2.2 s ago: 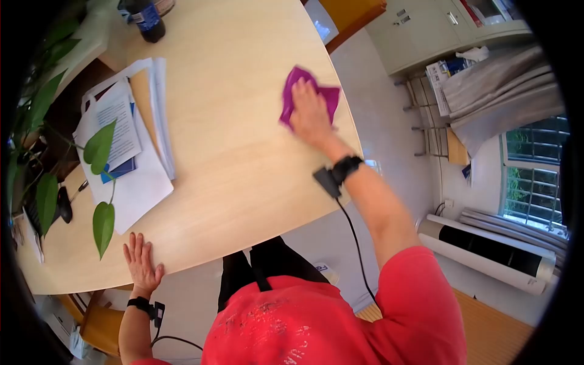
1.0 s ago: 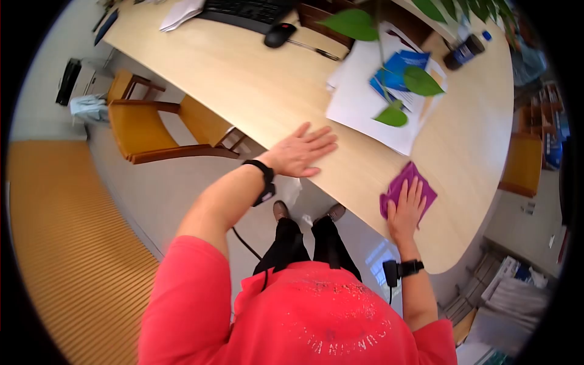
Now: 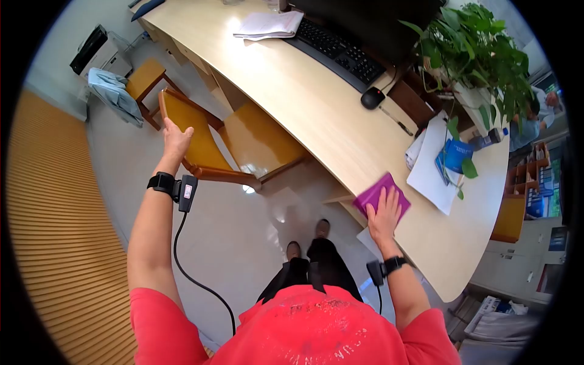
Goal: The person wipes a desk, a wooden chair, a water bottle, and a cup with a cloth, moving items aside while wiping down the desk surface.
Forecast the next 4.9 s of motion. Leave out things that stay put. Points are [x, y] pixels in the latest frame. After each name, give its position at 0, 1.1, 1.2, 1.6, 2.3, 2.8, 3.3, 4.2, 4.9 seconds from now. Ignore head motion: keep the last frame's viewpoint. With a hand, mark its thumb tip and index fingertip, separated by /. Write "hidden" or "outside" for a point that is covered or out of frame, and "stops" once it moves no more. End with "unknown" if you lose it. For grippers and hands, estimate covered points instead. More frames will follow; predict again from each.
purple cloth: [381, 197] [254, 87] [277, 103] [278, 96] [167, 106] [183, 147] [202, 131] [189, 140] [205, 163]
wooden chair with yellow seat and backrest: [212, 146] [204, 132] [203, 132] [200, 131] [195, 133] [195, 133] [195, 134] [196, 125] [198, 137]
left hand: [190, 129]/[166, 117] [177, 126]/[167, 120] [178, 125]/[167, 119] [175, 116]/[170, 118] [156, 155]/[187, 152] [147, 128]/[176, 129] [161, 115]/[175, 121] [175, 118]/[179, 122] [177, 122]/[181, 127]
right hand: [367, 205]/[384, 187] [248, 108]/[241, 92] [274, 126]/[265, 107] [269, 114]/[266, 97] [166, 117]/[174, 95] [180, 156]/[188, 145] [197, 126]/[202, 127] [185, 145]/[190, 138] [205, 167]/[207, 161]

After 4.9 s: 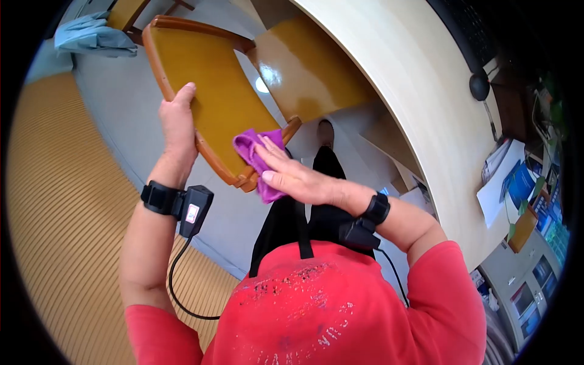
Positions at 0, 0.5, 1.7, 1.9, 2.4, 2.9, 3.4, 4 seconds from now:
purple cloth: [259, 159] [280, 141] [240, 175] [223, 190] [265, 110] [260, 36] [237, 132] [232, 123]
wooden chair with yellow seat and backrest: [233, 96] [236, 101] [189, 139] [177, 151] [168, 145] [176, 140] stops
left hand: [191, 83]/[198, 84] [189, 84]/[194, 85] [143, 162]/[144, 151] [137, 177]/[139, 166] [130, 170]/[130, 164] [126, 179]/[123, 176] stops
right hand: [265, 177]/[256, 145] [276, 138]/[278, 124] [239, 158]/[225, 165] [222, 171]/[211, 178] [263, 125]/[263, 104] [251, 46]/[254, 29] [247, 138]/[231, 138] [244, 132]/[229, 131]

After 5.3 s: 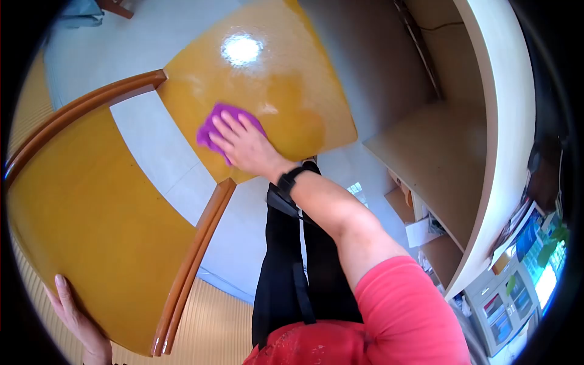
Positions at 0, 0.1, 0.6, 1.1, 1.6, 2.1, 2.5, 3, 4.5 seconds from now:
purple cloth: [226, 129] [253, 145] [270, 149] [335, 138] [290, 179] [332, 91] [278, 1] [187, 97] [35, 242]
wooden chair with yellow seat and backrest: [132, 192] [133, 190] [137, 191] [133, 193] [134, 193] [136, 197] [125, 185] [100, 182] [61, 192]
left hand: [52, 279]/[53, 260] [51, 277]/[52, 258] [50, 275]/[51, 252] [48, 271]/[53, 252] [49, 266]/[50, 243] [55, 279]/[51, 253] [56, 279]/[50, 258] [58, 278]/[50, 258] [62, 280]/[52, 262]
right hand: [227, 156]/[214, 134] [253, 171]/[243, 151] [258, 167]/[268, 141] [326, 134]/[335, 135] [292, 171]/[288, 164] [314, 102]/[341, 81] [257, 10]/outside [185, 98]/[180, 86] [58, 284]/[35, 265]

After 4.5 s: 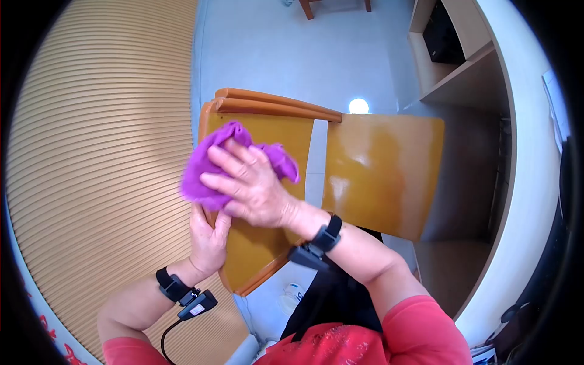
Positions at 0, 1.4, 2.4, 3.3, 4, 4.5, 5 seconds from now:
purple cloth: [228, 164] [274, 276] [236, 239] [312, 106] [326, 129] [304, 219] [266, 255]
wooden chair with yellow seat and backrest: [292, 162] [254, 230] [219, 265] [284, 174] [286, 181] [239, 195] [224, 237]
left hand: [227, 208]/[213, 182] [213, 204]/[222, 187] [217, 239]/[240, 199] [316, 114]/[308, 88] [326, 134]/[323, 137] [302, 215]/[305, 204] [262, 262]/[271, 257]
right hand: [224, 209]/[206, 176] [295, 286]/[282, 259] [212, 302]/[236, 248] [244, 274]/[254, 251] [244, 274]/[259, 255] [237, 265]/[239, 243] [228, 265]/[235, 244]

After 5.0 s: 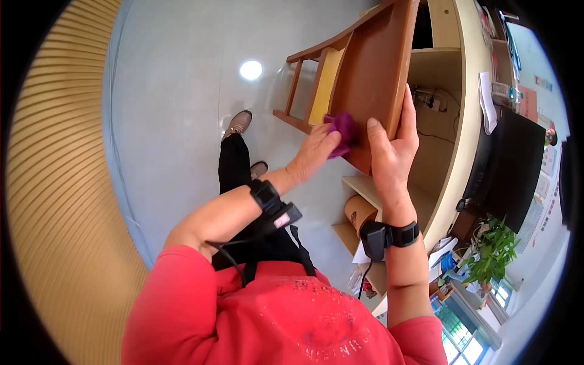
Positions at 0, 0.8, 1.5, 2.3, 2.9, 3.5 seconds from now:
purple cloth: [341, 133] [352, 148] [304, 116] [314, 97] [341, 31] [366, 41]
wooden chair with yellow seat and backrest: [360, 87] [347, 86] [349, 78] [366, 69] [376, 70] [400, 82]
left hand: [339, 143]/[345, 136] [355, 166]/[360, 141] [308, 117]/[305, 115] [313, 100]/[312, 94] [341, 38]/[346, 35] [366, 51]/[370, 43]
right hand: [379, 117]/[405, 86] [393, 108]/[402, 84] [405, 116]/[422, 107] [388, 151]/[407, 123] [368, 158]/[404, 122] [419, 170]/[443, 143]

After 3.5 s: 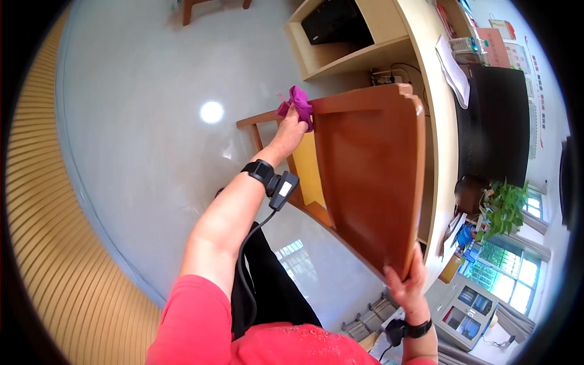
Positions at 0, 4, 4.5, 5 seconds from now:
purple cloth: [297, 105] [264, 112] [258, 121] [278, 110]
wooden chair with yellow seat and backrest: [351, 169] hidden hidden [302, 143]
left hand: [303, 122]/[303, 103] [266, 112]/[267, 115] [262, 118]/[261, 125] [286, 108]/[293, 118]

